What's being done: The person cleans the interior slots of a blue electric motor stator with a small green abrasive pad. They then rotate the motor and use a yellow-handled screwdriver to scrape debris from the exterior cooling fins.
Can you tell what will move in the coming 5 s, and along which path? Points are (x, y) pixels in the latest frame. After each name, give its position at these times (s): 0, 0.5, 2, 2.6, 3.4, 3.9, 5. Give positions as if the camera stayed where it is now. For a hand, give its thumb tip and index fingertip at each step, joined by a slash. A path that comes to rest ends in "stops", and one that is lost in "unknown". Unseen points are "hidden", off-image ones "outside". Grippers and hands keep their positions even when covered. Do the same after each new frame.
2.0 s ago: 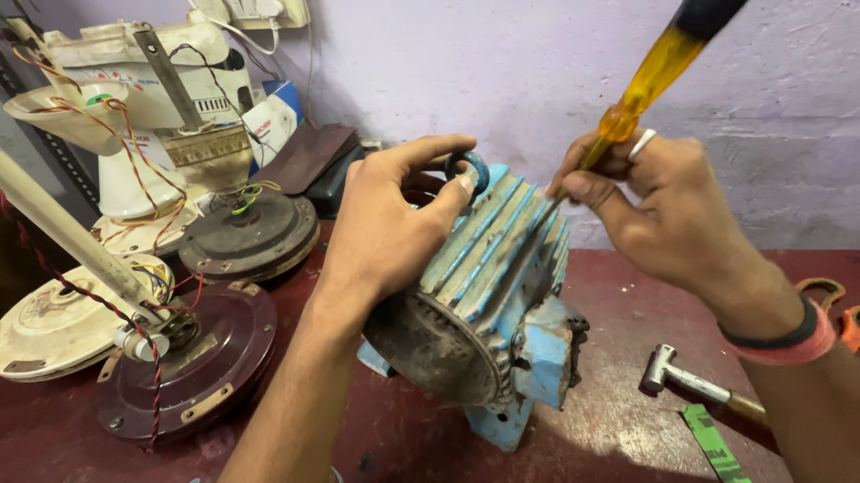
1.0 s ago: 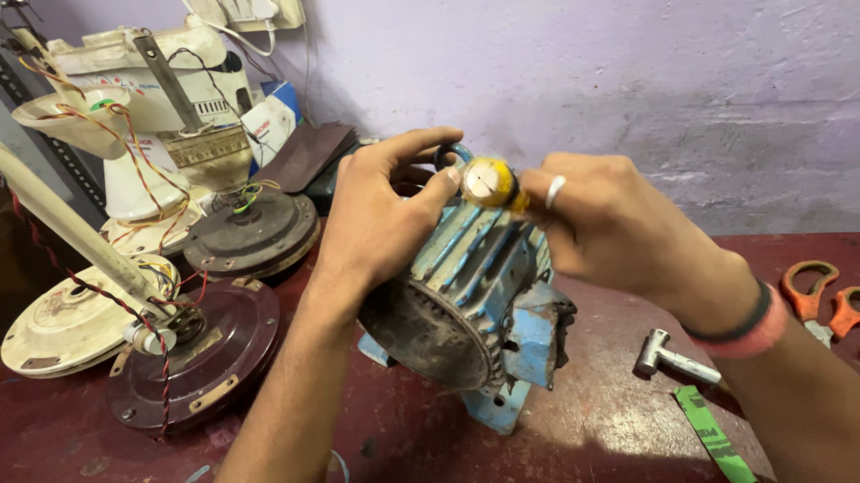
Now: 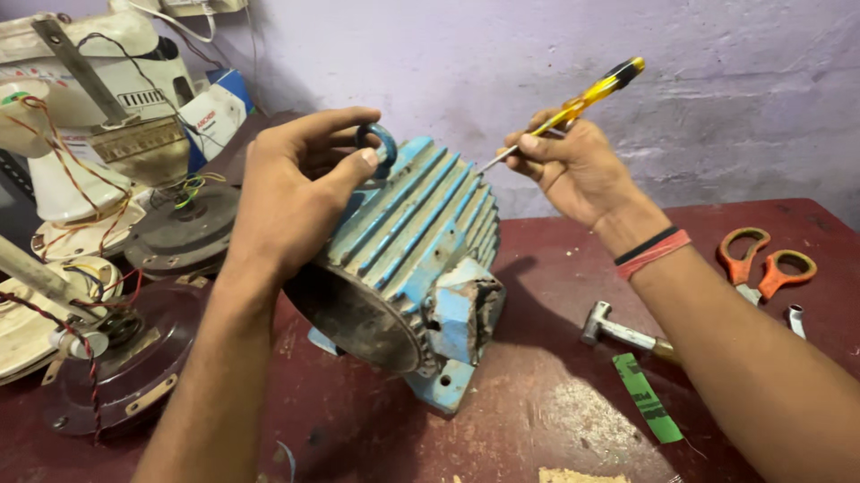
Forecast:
yellow-handled screwdriver: (567, 113) (562, 103) (549, 90) (551, 93) (540, 82) (523, 66) (525, 71)
right hand: (528, 135)/(533, 123) (515, 133)/(519, 124) (510, 125)/(517, 117) (507, 126)/(514, 115) (504, 121)/(510, 114) (499, 109)/(501, 108) (496, 117)/(496, 120)

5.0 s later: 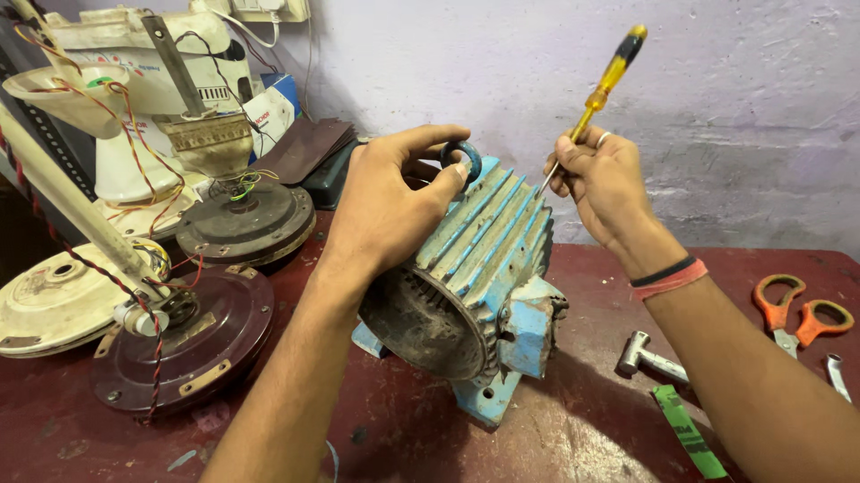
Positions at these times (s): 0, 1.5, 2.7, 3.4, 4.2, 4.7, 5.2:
yellow-handled screwdriver: (593, 105) (610, 113) (609, 116) (593, 119) (590, 107) (578, 109) (693, 92)
right hand: (558, 143)/(558, 146) (569, 150)/(569, 147) (568, 157)/(567, 154) (560, 151)/(557, 155) (549, 155)/(549, 155) (546, 159)/(547, 159) (652, 110)/(653, 120)

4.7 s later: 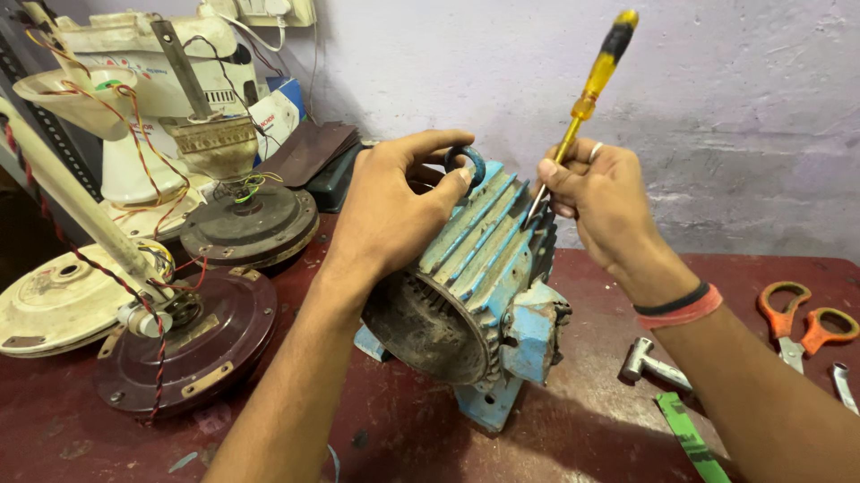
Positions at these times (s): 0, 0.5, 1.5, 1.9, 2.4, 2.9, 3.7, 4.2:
yellow-handled screwdriver: (580, 113) (696, 94) (586, 107) (589, 113) (585, 114) (590, 126) (572, 131) (580, 127)
right hand: (549, 163)/(550, 163) (655, 113)/(656, 122) (544, 167)/(543, 172) (554, 156)/(556, 162) (552, 158)/(556, 165) (553, 158)/(553, 170) (543, 174)/(552, 184) (541, 176)/(552, 186)

